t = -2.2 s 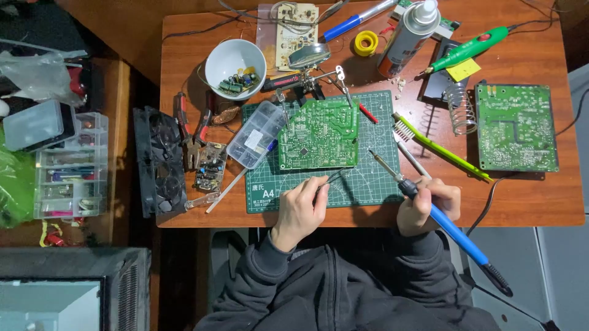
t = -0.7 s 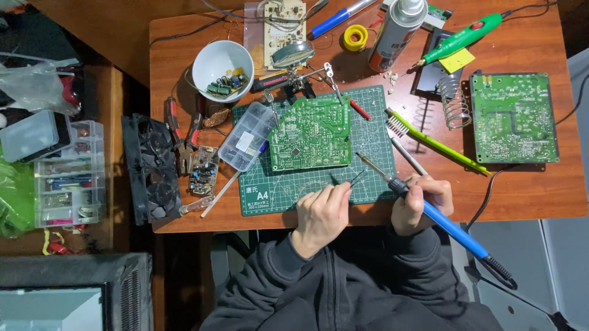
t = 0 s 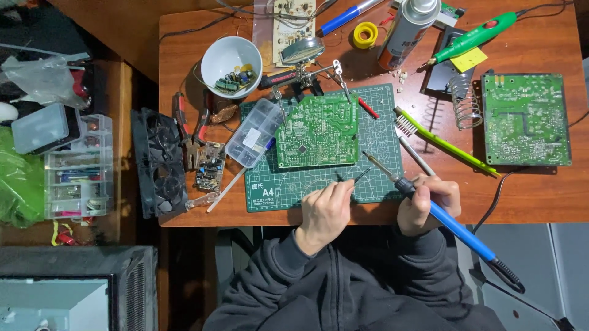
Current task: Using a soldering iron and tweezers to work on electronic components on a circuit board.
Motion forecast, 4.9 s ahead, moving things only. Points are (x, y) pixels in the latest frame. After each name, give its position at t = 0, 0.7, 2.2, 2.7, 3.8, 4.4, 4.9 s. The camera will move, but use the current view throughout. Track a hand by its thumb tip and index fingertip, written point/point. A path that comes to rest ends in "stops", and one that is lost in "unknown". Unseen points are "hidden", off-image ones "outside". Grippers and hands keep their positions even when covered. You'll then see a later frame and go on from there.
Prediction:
black curved tweezers: (353, 182) (328, 172) (330, 170) (331, 169) (330, 180) (326, 173) (332, 178)
left hand: (351, 186)/(352, 184) (329, 173)/(332, 170) (326, 175)/(328, 176) (327, 173)/(329, 173) (318, 185)/(334, 179) (325, 175)/(330, 170) (330, 182)/(334, 174)

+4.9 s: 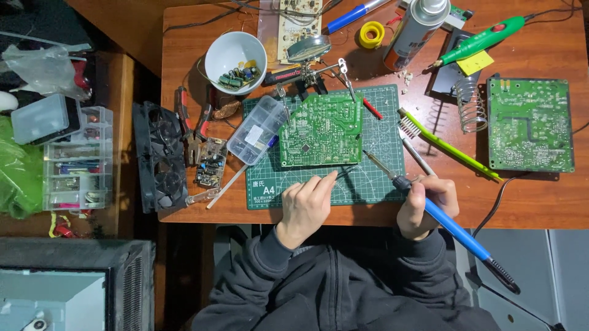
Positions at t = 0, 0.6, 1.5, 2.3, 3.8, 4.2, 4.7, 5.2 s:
blue soldering iron: (438, 214) (438, 214) (438, 214) (438, 213) (432, 215) (428, 217) (424, 217) (421, 216)
black curved tweezers: (335, 178) (338, 178) (339, 176) (342, 176) (337, 167) stops
right hand: (421, 180)/(422, 190) (421, 181)/(421, 189) (423, 181)/(421, 188) (420, 181)/(421, 190) (408, 175)/(407, 181) (401, 177)/(402, 184) (396, 177)/(397, 185) (396, 176)/(396, 183)

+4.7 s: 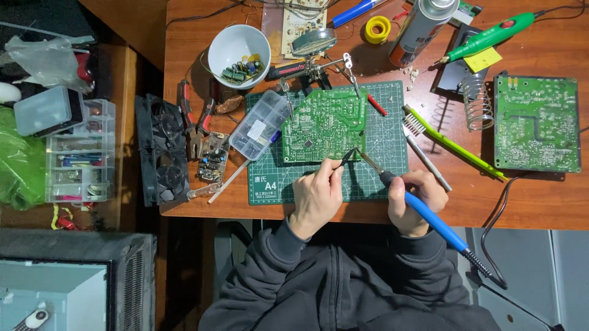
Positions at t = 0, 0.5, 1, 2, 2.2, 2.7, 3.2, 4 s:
blue soldering iron: (427, 215) (424, 214) (425, 214) (429, 208) (428, 207) (430, 208) (421, 219) (439, 200)
left hand: (339, 168)/(339, 168) (340, 170)/(340, 170) (340, 169)/(341, 169) (338, 173)/(340, 172) (338, 173)/(340, 170) (331, 169)/(335, 165) (331, 167)/(335, 163) (326, 166)/(331, 163)
right hand: (400, 174)/(400, 182) (399, 174)/(399, 181) (401, 173)/(401, 181) (405, 168)/(403, 176) (402, 167)/(404, 174) (405, 171)/(405, 177) (390, 185)/(395, 184) (419, 170)/(412, 172)

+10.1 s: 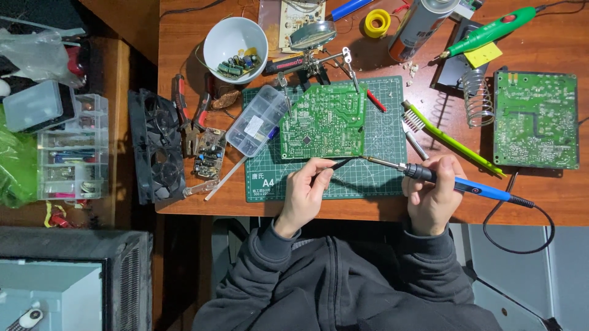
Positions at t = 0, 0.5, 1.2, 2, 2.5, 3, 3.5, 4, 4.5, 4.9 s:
blue soldering iron: (449, 182) (449, 182) (448, 182) (449, 182) (448, 189) (447, 192) (435, 198) stops
right hand: (447, 161)/(425, 165) (448, 161)/(425, 165) (448, 159)/(423, 164) (449, 161)/(426, 166) (442, 161)/(423, 165) (437, 166)/(421, 166) (420, 169)/(410, 168) (416, 169)/(407, 169) stops

